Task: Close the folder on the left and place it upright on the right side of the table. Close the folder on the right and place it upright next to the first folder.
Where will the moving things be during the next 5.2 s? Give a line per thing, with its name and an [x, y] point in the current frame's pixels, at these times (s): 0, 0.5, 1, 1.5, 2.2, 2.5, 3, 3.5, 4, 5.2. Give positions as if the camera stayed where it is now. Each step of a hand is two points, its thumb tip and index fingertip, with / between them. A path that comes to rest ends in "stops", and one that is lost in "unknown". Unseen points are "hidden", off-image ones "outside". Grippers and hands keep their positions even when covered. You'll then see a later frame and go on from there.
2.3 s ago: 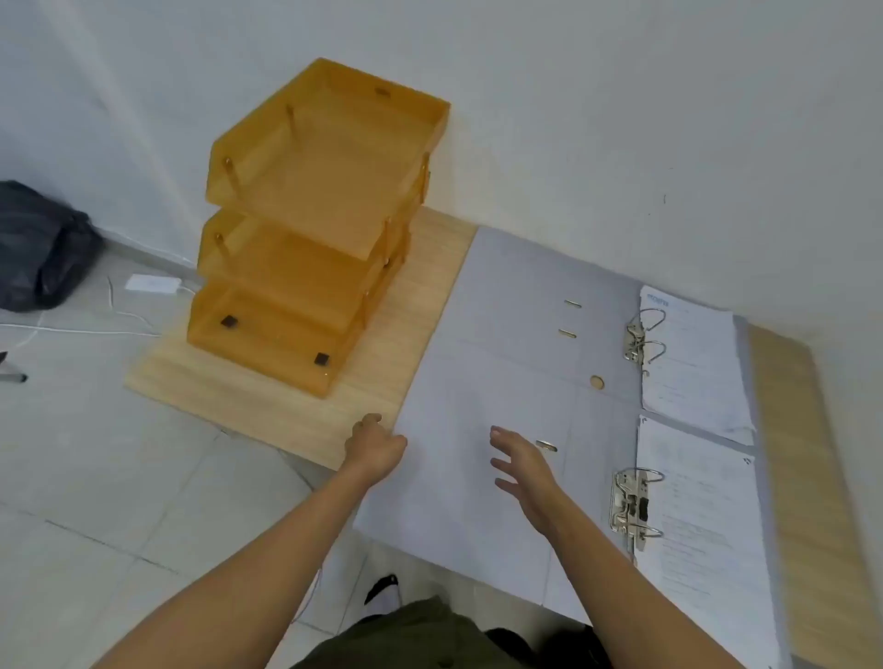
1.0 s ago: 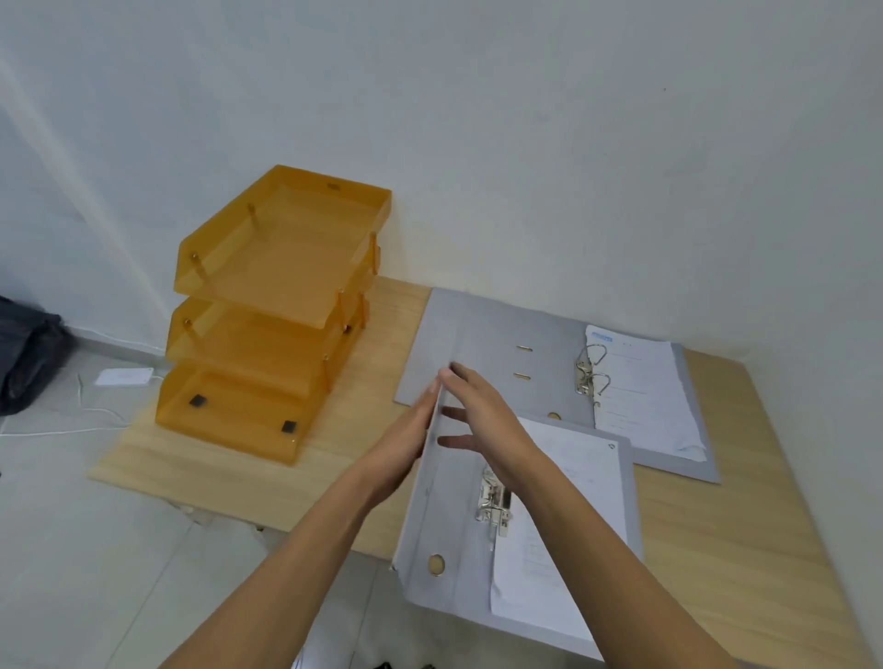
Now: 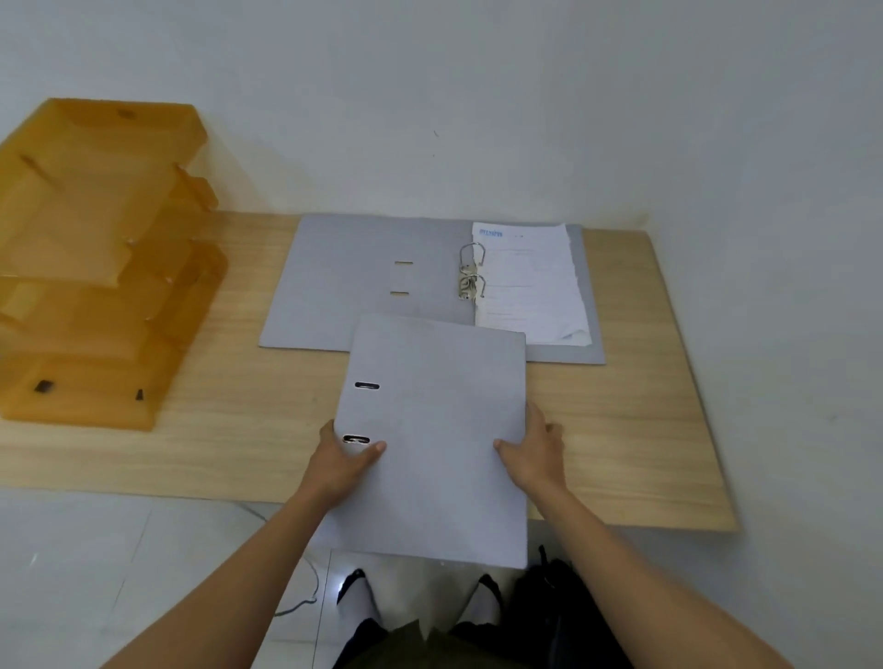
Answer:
grey lever arch binder: [435, 435] [429, 441] [459, 438] [576, 389] [671, 309] [677, 288] [681, 252] [676, 245] [678, 243] [724, 259]
left hand: [382, 446]/[341, 423] [386, 453]/[357, 440] [397, 370]/[431, 395] [585, 408]/[605, 359] [711, 362]/[692, 270] [736, 337]/[709, 244] [737, 291]/[718, 207] [727, 286]/[702, 226] [706, 281]/[697, 229] [274, 333]/[262, 327]
right hand: [500, 442]/[527, 398] [445, 467]/[460, 420] [454, 373]/[476, 373] [582, 315]/[598, 295] [748, 347]/[754, 304] [765, 319]/[776, 297] [755, 294]/[785, 262] [750, 293]/[784, 249] [752, 292]/[786, 251] [366, 338]/[371, 316]

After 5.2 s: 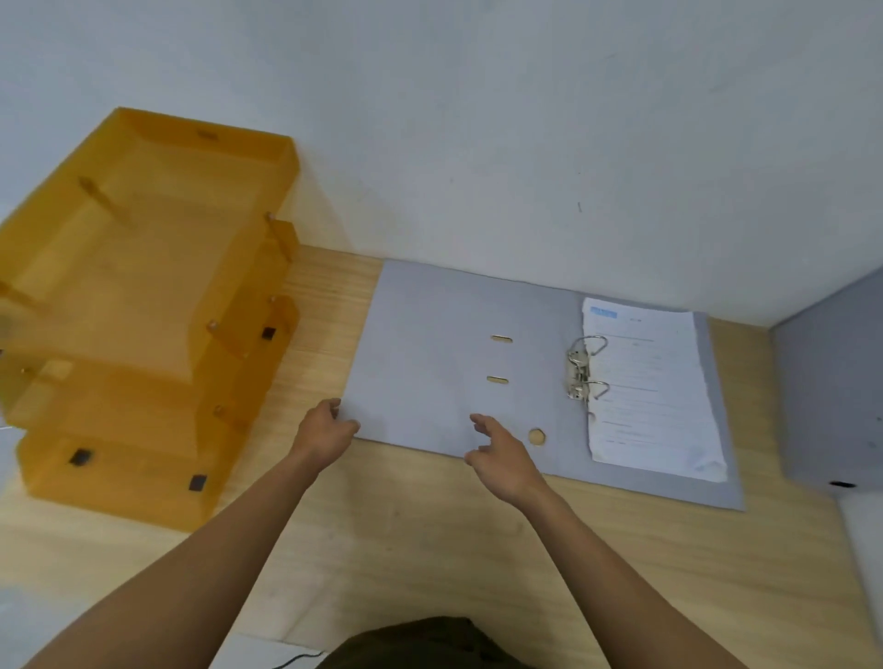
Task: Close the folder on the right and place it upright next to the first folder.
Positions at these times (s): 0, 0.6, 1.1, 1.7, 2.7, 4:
grey lever arch binder: [541, 379] [535, 368] [576, 392] [597, 376] [603, 399] [727, 359]
left hand: [355, 424]/[337, 406] [374, 359]/[378, 354] [457, 328]/[509, 336] [581, 412]/[553, 372] [588, 443]/[538, 398] [824, 477]/[789, 400]
right hand: [472, 455]/[471, 416] [412, 365]/[417, 352] [471, 342]/[468, 321] [686, 414]/[716, 340] [652, 484]/[670, 439] [834, 443]/[850, 385]

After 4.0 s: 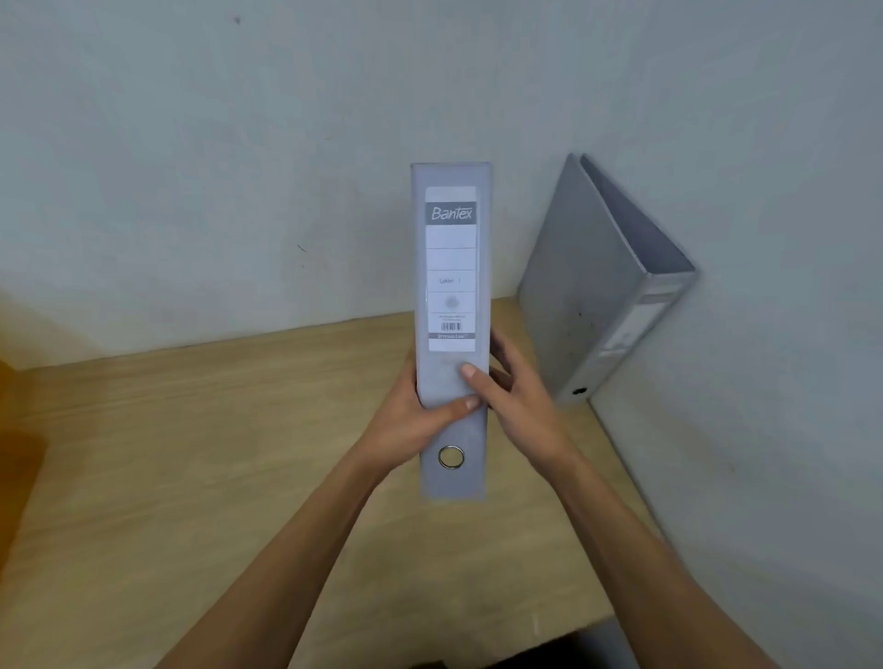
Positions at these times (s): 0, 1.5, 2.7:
grey lever arch binder: [453, 331] [552, 310] [552, 297]
left hand: [476, 394]/[454, 346] [555, 388]/[521, 319] [566, 360]/[530, 306]
right hand: [460, 367]/[475, 321] [595, 355]/[608, 346] [600, 346]/[605, 344]

